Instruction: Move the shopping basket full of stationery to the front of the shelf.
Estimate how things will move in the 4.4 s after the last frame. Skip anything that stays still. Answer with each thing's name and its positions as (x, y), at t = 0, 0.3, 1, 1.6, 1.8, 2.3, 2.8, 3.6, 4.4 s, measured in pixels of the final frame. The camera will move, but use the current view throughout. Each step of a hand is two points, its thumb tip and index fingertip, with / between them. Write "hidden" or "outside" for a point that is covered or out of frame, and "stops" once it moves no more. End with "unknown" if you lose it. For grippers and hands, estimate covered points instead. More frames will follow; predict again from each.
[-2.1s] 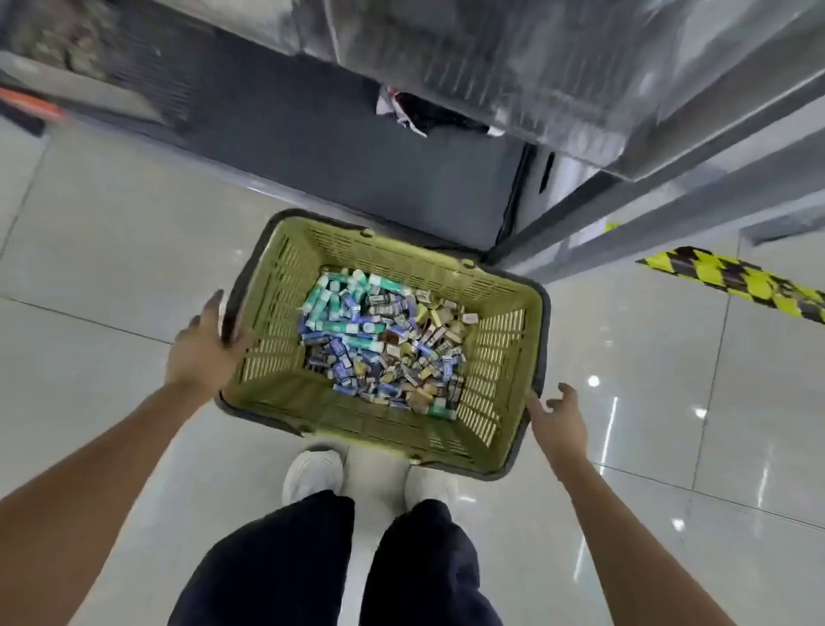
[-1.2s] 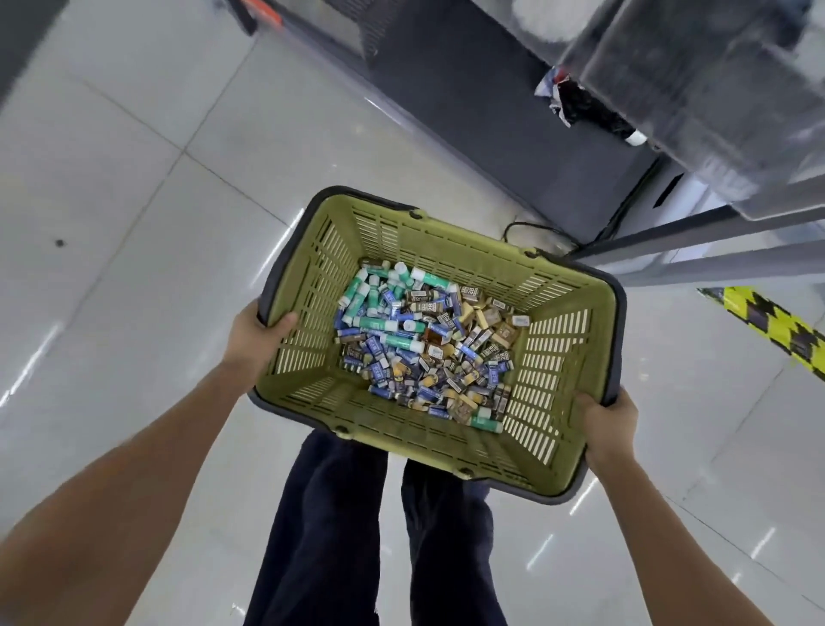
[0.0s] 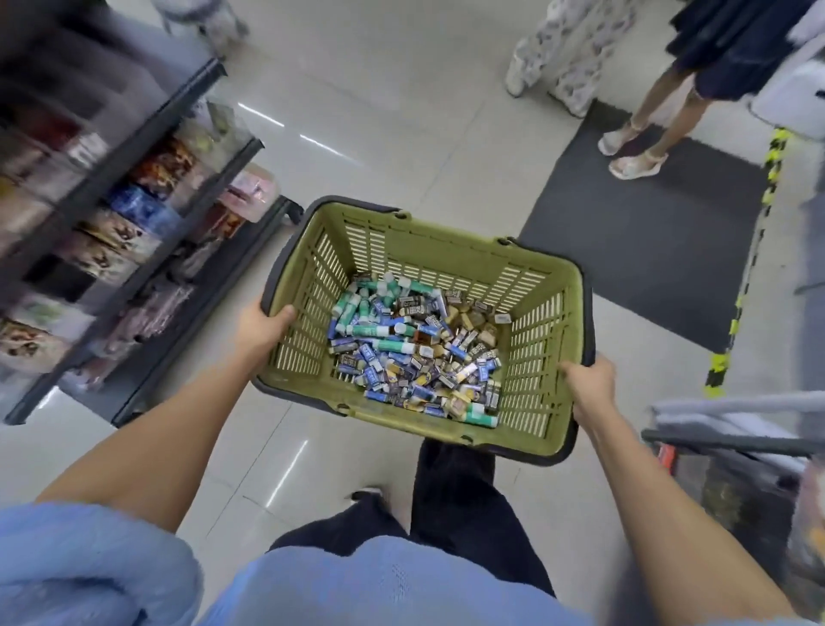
green shopping basket: (423, 336) (430, 214) (401, 42) outside outside outside outside outside outside
left hand: (294, 306)/(285, 299) (307, 207)/(291, 211) (299, 37)/(291, 47) outside outside outside outside outside outside
right hand: (558, 366)/(561, 351) (558, 212)/(558, 203) (500, 26)/(500, 22) outside outside outside outside outside outside

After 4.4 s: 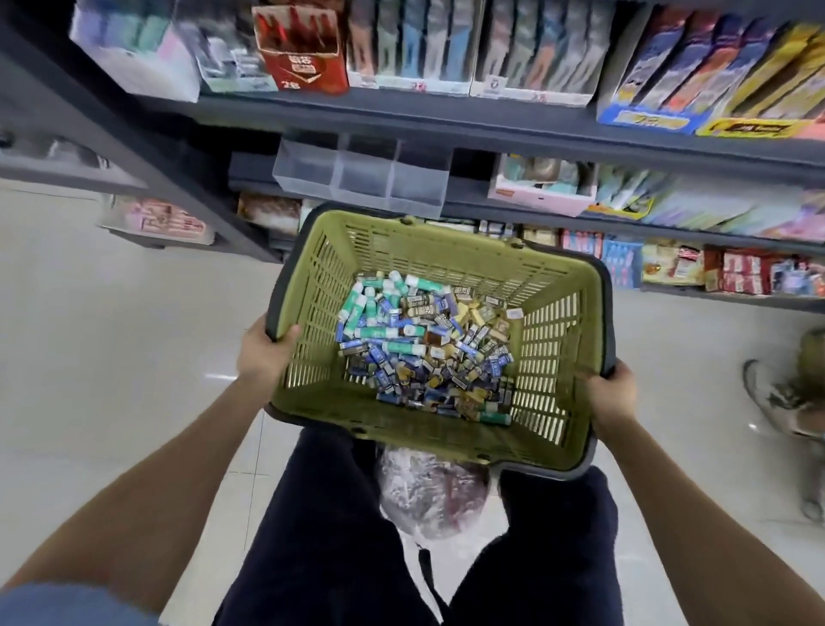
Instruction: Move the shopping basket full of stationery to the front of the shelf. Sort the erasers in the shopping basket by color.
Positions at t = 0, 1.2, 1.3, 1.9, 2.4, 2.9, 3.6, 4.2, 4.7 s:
left hand: (297, 325)/(289, 318) (362, 335)/(350, 334) (361, 328)/(348, 331) (361, 318)/(346, 299) (357, 313)/(347, 292) (356, 313)/(346, 292) (397, 321)/(387, 308) (382, 315)/(381, 302) (362, 317)/(355, 296)
right hand: (579, 377)/(582, 362) (517, 343)/(519, 336) (519, 342)/(520, 335) (437, 342)/(439, 326) (380, 332)/(375, 313) (398, 342)/(396, 324) (452, 323)/(448, 311) (390, 343)/(382, 325) (383, 359)/(373, 346)

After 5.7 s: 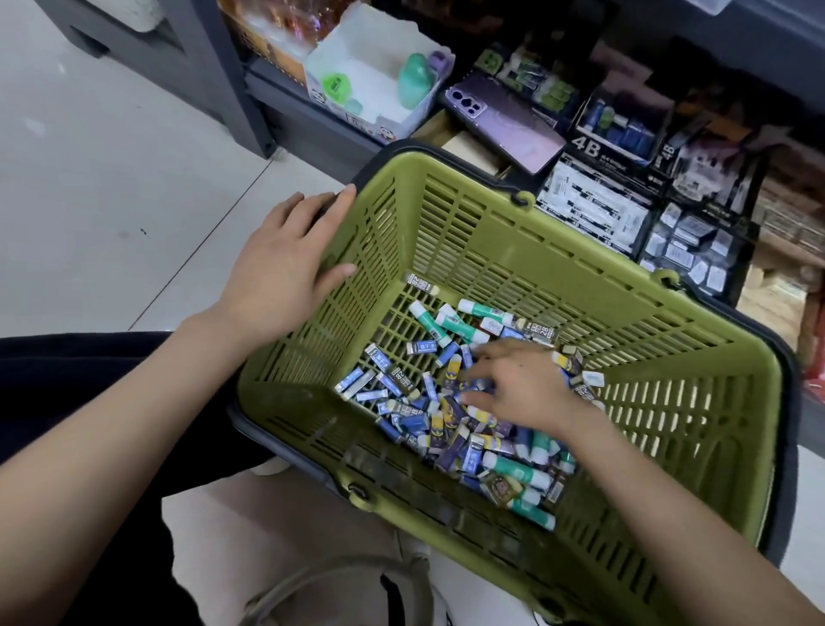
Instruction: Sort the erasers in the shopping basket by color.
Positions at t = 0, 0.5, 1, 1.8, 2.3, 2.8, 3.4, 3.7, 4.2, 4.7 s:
left hand: (350, 265)/(344, 188) (351, 269)/(347, 191) (353, 269)/(349, 191) (355, 265)/(340, 180) (374, 259)/(377, 185) (372, 259)/(376, 192) (372, 257)/(378, 193) (374, 257)/(379, 198) (378, 257)/(381, 199) (373, 248)/(377, 203)
right hand: (456, 396)/(454, 377) (362, 413)/(349, 385) (357, 401)/(350, 384) (431, 450)/(423, 431) (397, 331)/(392, 290) (409, 341)/(409, 327) (528, 420)/(526, 409) (472, 396)/(498, 380) (405, 423)/(396, 403) (510, 433)/(509, 422)

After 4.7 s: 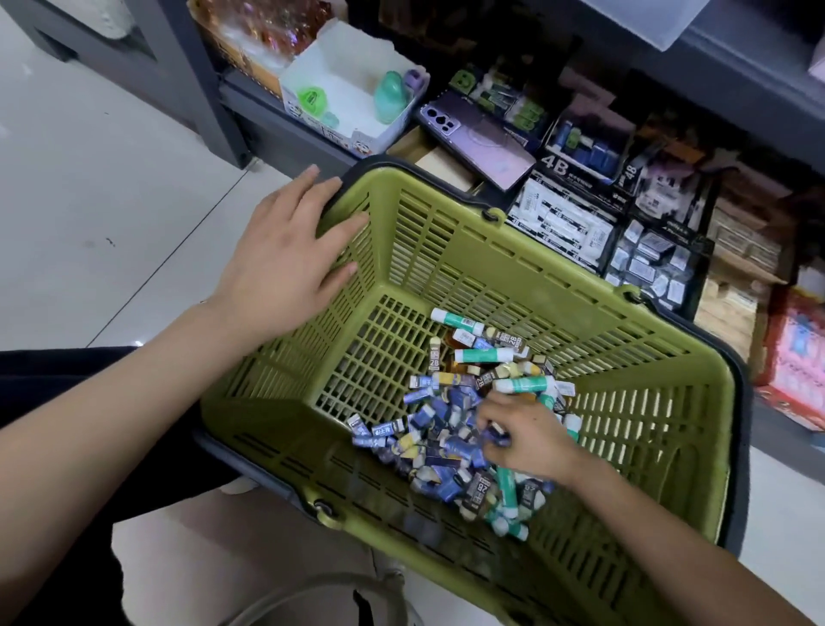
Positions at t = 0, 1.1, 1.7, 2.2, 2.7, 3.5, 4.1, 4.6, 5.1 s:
green and white stick eraser: (458, 321) (461, 338) (417, 307) (385, 302) (398, 297) (416, 329) (414, 329) (389, 297) (380, 290)
green and white stick eraser: (483, 355) (497, 357) (497, 334) (399, 306) (415, 299) (434, 339) (425, 334) (397, 317) (392, 294)
green and white stick eraser: hidden hidden hidden hidden hidden (555, 450) (442, 342) (417, 331) (394, 311)
green and white stick eraser: hidden hidden hidden hidden hidden (582, 423) (470, 327) (440, 316) (405, 320)
left hand: (346, 261)/(350, 216) (450, 350)/(451, 325) (418, 313)/(412, 321) (375, 319)/(381, 304) (427, 325)/(425, 315) (513, 422)/(514, 401) (402, 325)/(427, 314) (388, 314)/(392, 292) (387, 320)/(392, 292)
right hand: (484, 444)/(483, 433) (488, 370)/(494, 353) (490, 354)/(486, 369) (392, 315)/(389, 337) (516, 385)/(510, 365) (548, 429)/(574, 451) (439, 329)/(453, 348) (428, 319)/(431, 328) (409, 333)/(412, 317)

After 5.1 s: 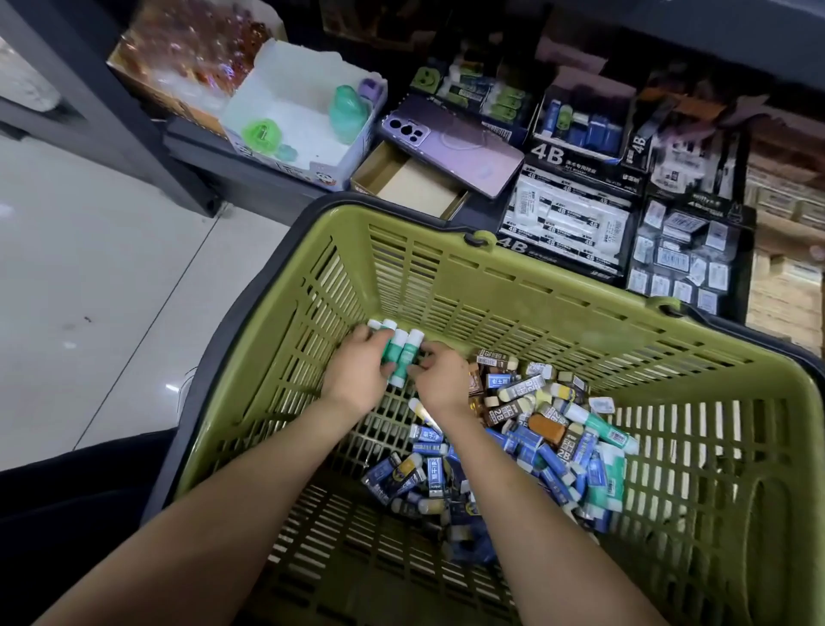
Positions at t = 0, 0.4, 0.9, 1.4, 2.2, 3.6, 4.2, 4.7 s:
green and white stick eraser: (374, 328) (376, 331) (366, 348) stops
green and white stick eraser: (388, 329) (388, 343) (400, 359) stops
green and white stick eraser: (393, 348) (397, 354) (414, 369) stops
green and white stick eraser: (406, 358) (433, 373) stops
blue sleeved eraser: hidden hidden hidden hidden (438, 454) (311, 377) (368, 410) (366, 439)
blue sleeved eraser: hidden hidden hidden hidden hidden (342, 328) (394, 366) hidden
left hand: (387, 359)/(389, 325) (397, 367)/(394, 329) (485, 429)/(486, 406) (481, 458)/(481, 421) (451, 432)/(445, 403) (341, 340)/(338, 302) (381, 374)/(365, 373) (296, 300)/(311, 269)
right hand: (414, 369)/(415, 349) (449, 400)/(448, 386) (571, 445)/(614, 415) (581, 452)/(606, 464) (533, 474)/(551, 469) (340, 450)/(359, 402) (380, 395)/(376, 360) (373, 431)/(379, 427)

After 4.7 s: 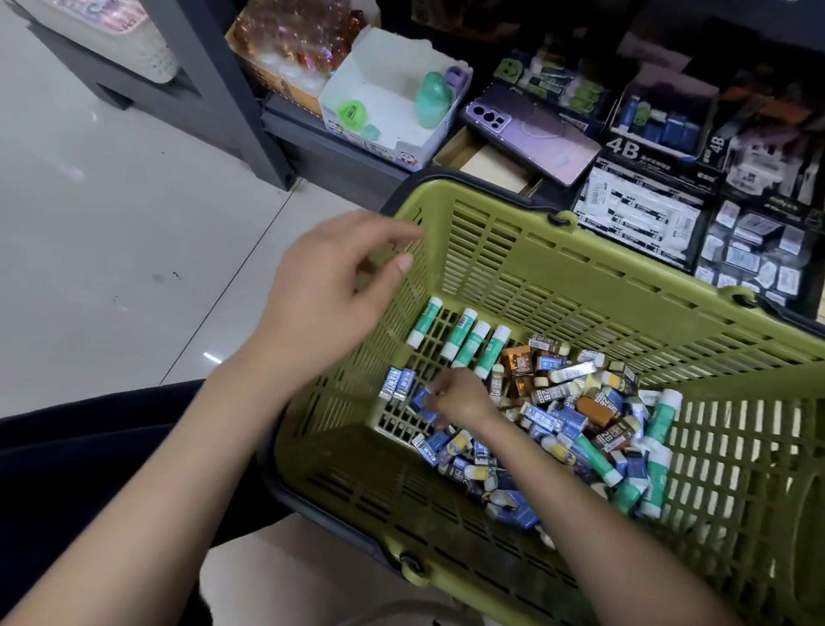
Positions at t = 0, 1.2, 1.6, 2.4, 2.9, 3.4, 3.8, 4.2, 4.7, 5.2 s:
bunch of blue erasers: hidden (474, 413) (474, 413) (435, 423) (432, 433) (404, 376) (419, 382) (413, 384) (417, 385) (419, 388)
left hand: (407, 255)/(418, 230) (381, 298)/(394, 275) (397, 314)/(406, 285) (403, 316)/(407, 288) (402, 308)/(409, 284) (399, 312)/(409, 285) (398, 296)/(419, 279) (390, 389)/(404, 360) (407, 391)/(402, 372) (407, 376)/(410, 364)
right hand: (427, 398)/(431, 396) (488, 390)/(500, 405) (551, 436)/(559, 414) (422, 435)/(423, 403) (427, 454)/(430, 421) (382, 378)/(394, 389) (397, 387)/(412, 386) (426, 382)/(425, 397) (418, 366)/(441, 388) (427, 391)/(434, 405)

